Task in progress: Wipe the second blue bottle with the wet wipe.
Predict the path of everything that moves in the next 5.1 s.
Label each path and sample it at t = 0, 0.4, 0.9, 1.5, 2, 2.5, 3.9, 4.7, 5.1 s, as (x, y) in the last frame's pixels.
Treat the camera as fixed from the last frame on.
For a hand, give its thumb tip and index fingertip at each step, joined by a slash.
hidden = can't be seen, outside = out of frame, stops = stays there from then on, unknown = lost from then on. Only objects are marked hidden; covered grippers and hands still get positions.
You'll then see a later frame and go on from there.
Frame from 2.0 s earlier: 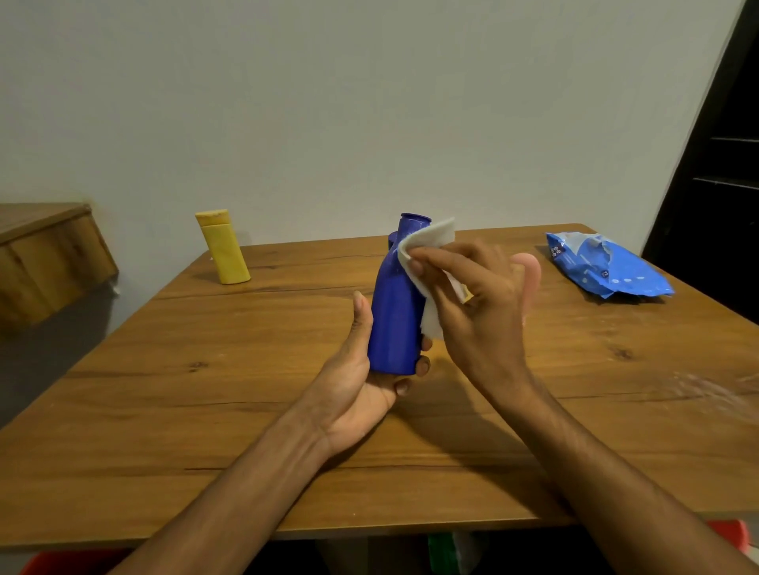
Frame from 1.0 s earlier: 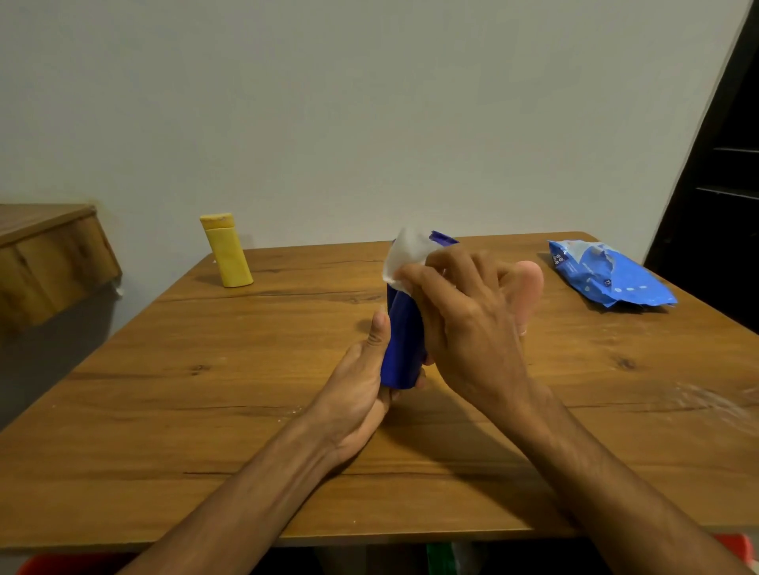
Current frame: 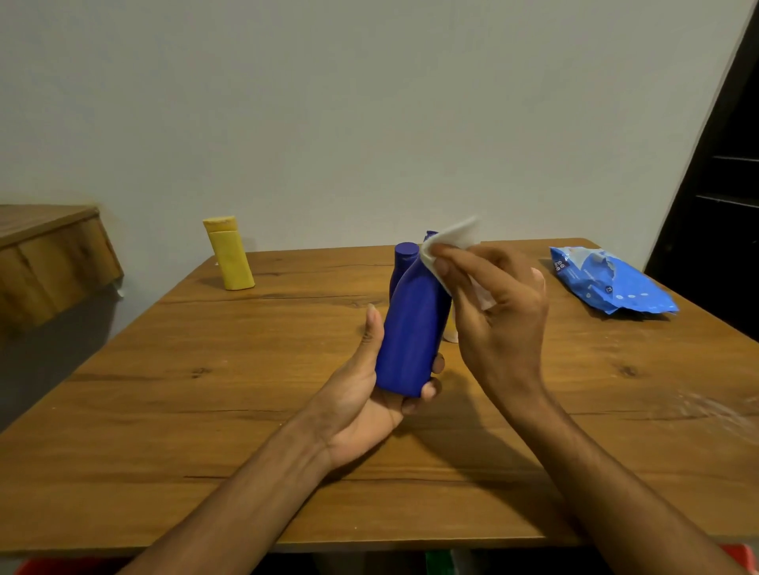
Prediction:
blue plastic bottle: (416, 320) (417, 318) (403, 315) (399, 305) (383, 296) (408, 314) (381, 304) (387, 306) (382, 299)
white wet wipe: (448, 245) (461, 245) (421, 269) (441, 281) (413, 293) (434, 261) (411, 293) (410, 297) (418, 297)
left hand: (385, 304)/(438, 325) (384, 308)/(439, 331) (371, 301)/(432, 320) (366, 297)/(434, 319) (351, 290)/(416, 302) (374, 306)/(425, 323) (347, 291)/(389, 285) (396, 306)/(419, 311) (363, 291)/(408, 290)
right hand: (445, 267)/(445, 239) (458, 263)/(463, 236) (423, 292)/(410, 279) (437, 275)/(436, 259) (409, 307)/(406, 289) (425, 282)/(423, 262) (408, 300)/(400, 285) (405, 302)/(397, 287) (414, 293)/(408, 276)

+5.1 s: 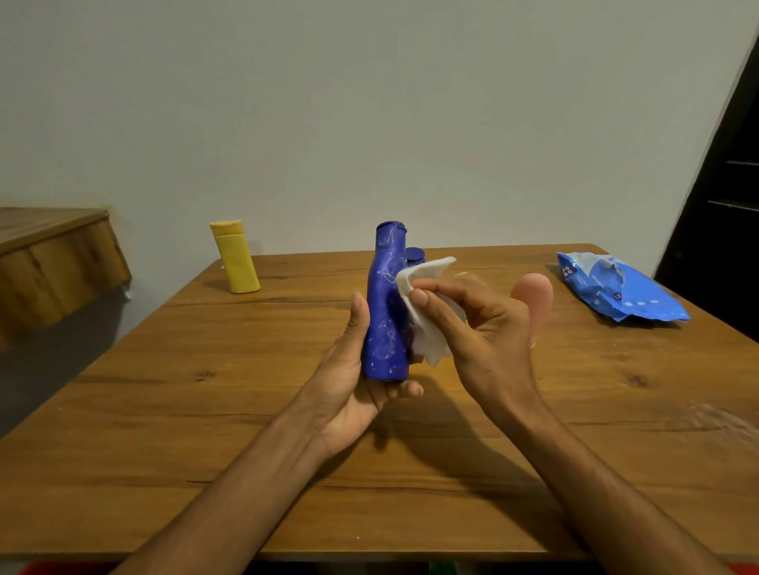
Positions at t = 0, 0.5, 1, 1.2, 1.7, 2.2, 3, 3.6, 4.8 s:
blue plastic bottle: (387, 305) (385, 295) (384, 297) (385, 304) (392, 303) (387, 303) (378, 298) (376, 301) (399, 316)
white wet wipe: (423, 302) (382, 322) (388, 310) (373, 337) (391, 312) (384, 328) (399, 325) (407, 317) (414, 295)
left hand: (368, 296)/(413, 296) (352, 292)/(405, 309) (362, 304)/(409, 310) (367, 305)/(419, 312) (348, 301)/(413, 308) (348, 293)/(416, 313) (345, 292)/(407, 304) (343, 295)/(406, 303) (370, 304)/(416, 309)
right hand: (419, 298)/(413, 281) (384, 343)/(373, 331) (386, 334)/(378, 321) (379, 355)/(365, 349) (399, 337)/(382, 327) (388, 350)/(371, 344) (390, 341)/(385, 325) (398, 328)/(395, 305) (404, 310)/(398, 289)

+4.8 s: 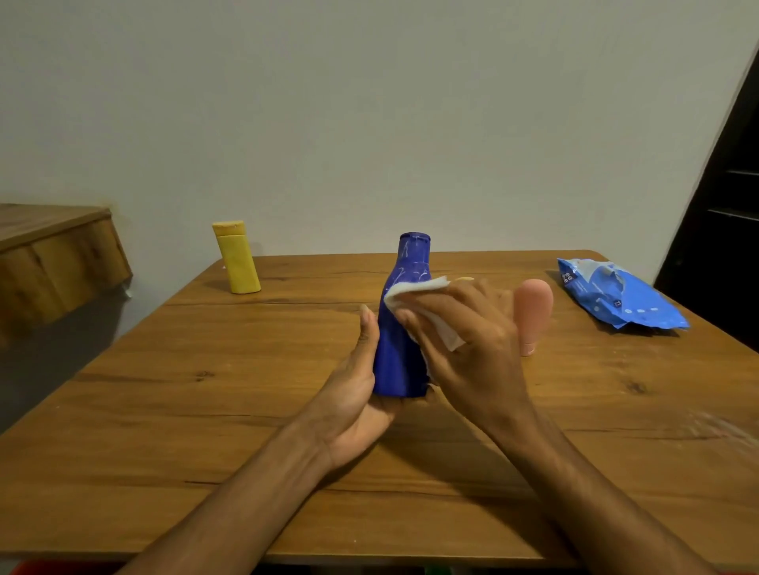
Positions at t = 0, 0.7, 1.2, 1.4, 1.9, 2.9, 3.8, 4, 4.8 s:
blue plastic bottle: (400, 320) (405, 329) (401, 330) (411, 326) (401, 319) (424, 329) (417, 329) (401, 320) (388, 310)
white wet wipe: (415, 299) (406, 282) (398, 295) (427, 270) (432, 279) (437, 255) (452, 248) (439, 262) (421, 284)
left hand: (371, 307)/(416, 313) (380, 319)/(427, 324) (377, 315)/(425, 317) (377, 309)/(439, 326) (367, 306)/(442, 327) (402, 321)/(436, 336) (383, 310)/(450, 339) (368, 305)/(439, 328) (356, 299)/(423, 311)
right hand: (405, 314)/(400, 293) (412, 306)/(406, 287) (409, 320)/(401, 300) (437, 296)/(428, 272) (436, 296)/(436, 268) (442, 299)/(440, 262) (465, 286)/(451, 242) (445, 292)/(433, 258) (422, 305)/(415, 279)

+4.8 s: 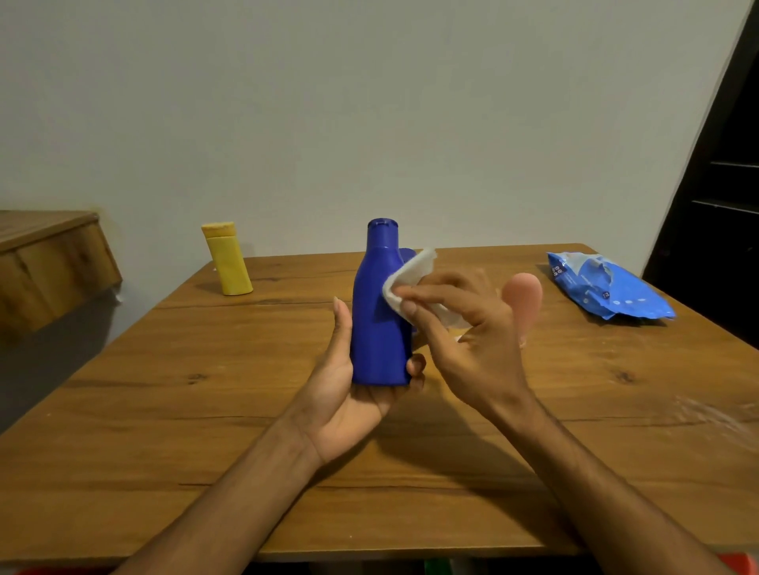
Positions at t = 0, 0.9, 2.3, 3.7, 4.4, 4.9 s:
blue plastic bottle: (379, 307) (378, 304) (373, 307) (343, 308) (345, 318) (351, 320)
white wet wipe: (410, 280) (418, 281) (405, 302) (394, 297) (368, 331) (357, 340)
left hand: (346, 297)/(414, 306) (346, 296)/(411, 305) (345, 298)/(400, 305) (313, 282)/(375, 299) (325, 294)/(388, 315) (335, 291)/(399, 318)
right hand: (411, 301)/(404, 275) (416, 291)/(415, 268) (400, 312)/(393, 291) (395, 315)/(388, 292) (373, 349)/(364, 331) (367, 359)/(356, 343)

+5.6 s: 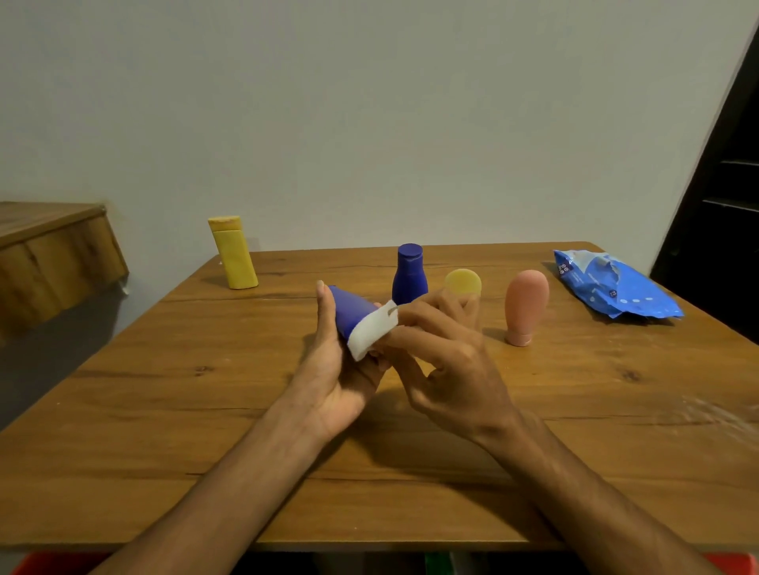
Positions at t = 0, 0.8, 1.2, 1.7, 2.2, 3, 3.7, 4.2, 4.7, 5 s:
blue plastic bottle: (352, 313) (358, 316) (353, 314) (358, 308) (363, 302) (370, 322) (367, 341) stops
white wet wipe: (372, 328) (418, 290) (395, 311) (379, 323) (390, 304) (449, 275) (403, 292) (410, 292) (428, 284) (408, 298)
left hand: (328, 282)/(390, 305) (331, 282)/(383, 304) (328, 281)/(382, 304) (338, 284)/(399, 303) (351, 283)/(400, 300) (404, 359)/(391, 305) (379, 356)/(382, 308) (374, 355)/(379, 311) (370, 356)/(378, 315) (373, 353)/(378, 308)
right hand: (387, 348)/(378, 332) (416, 309)/(418, 285) (396, 328)/(396, 309) (385, 332)/(384, 321) (392, 324)/(386, 309) (444, 273)/(446, 258) (400, 306)/(397, 287) (408, 304)/(404, 287) (424, 289)/(427, 270) (403, 309)/(402, 293)

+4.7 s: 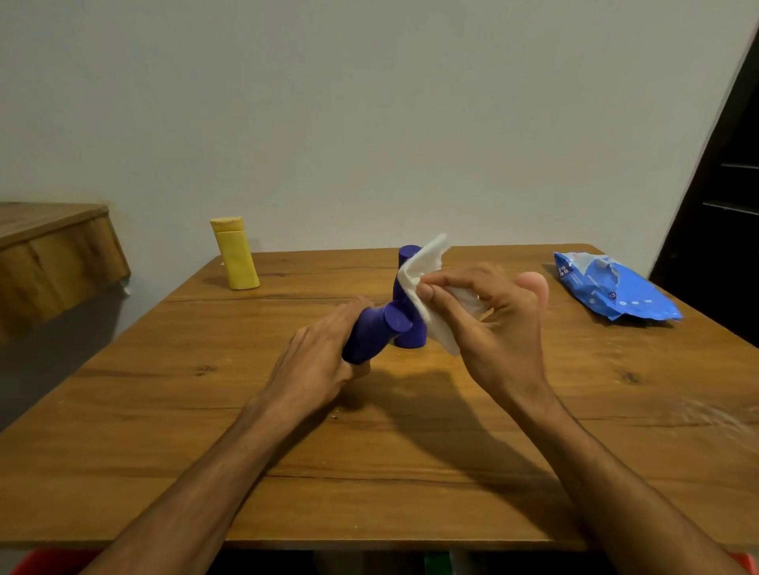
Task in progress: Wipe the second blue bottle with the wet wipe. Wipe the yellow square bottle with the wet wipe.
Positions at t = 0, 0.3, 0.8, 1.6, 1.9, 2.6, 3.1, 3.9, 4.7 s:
blue plastic bottle: (368, 337) (366, 338) (371, 341) (343, 324) (343, 312) (359, 304) stops
white wet wipe: (429, 286) (409, 299) (408, 307) (423, 314) (418, 334) (409, 337) (376, 368) (236, 311) (245, 289)
left hand: (370, 356)/(379, 316) (374, 353)/(379, 309) (367, 360)/(377, 304) (373, 358)/(374, 301) (367, 344)/(371, 309) (363, 339)/(375, 303) (320, 347)/(348, 299) (224, 292)/(220, 283) (247, 278)/(234, 257)
right hand: (425, 290)/(428, 271) (404, 310)/(403, 294) (412, 309)/(406, 303) (422, 303)/(421, 290) (412, 323)/(410, 313) (400, 342)/(398, 327) (367, 366)/(359, 356) (230, 296)/(242, 283) (247, 276)/(255, 271)

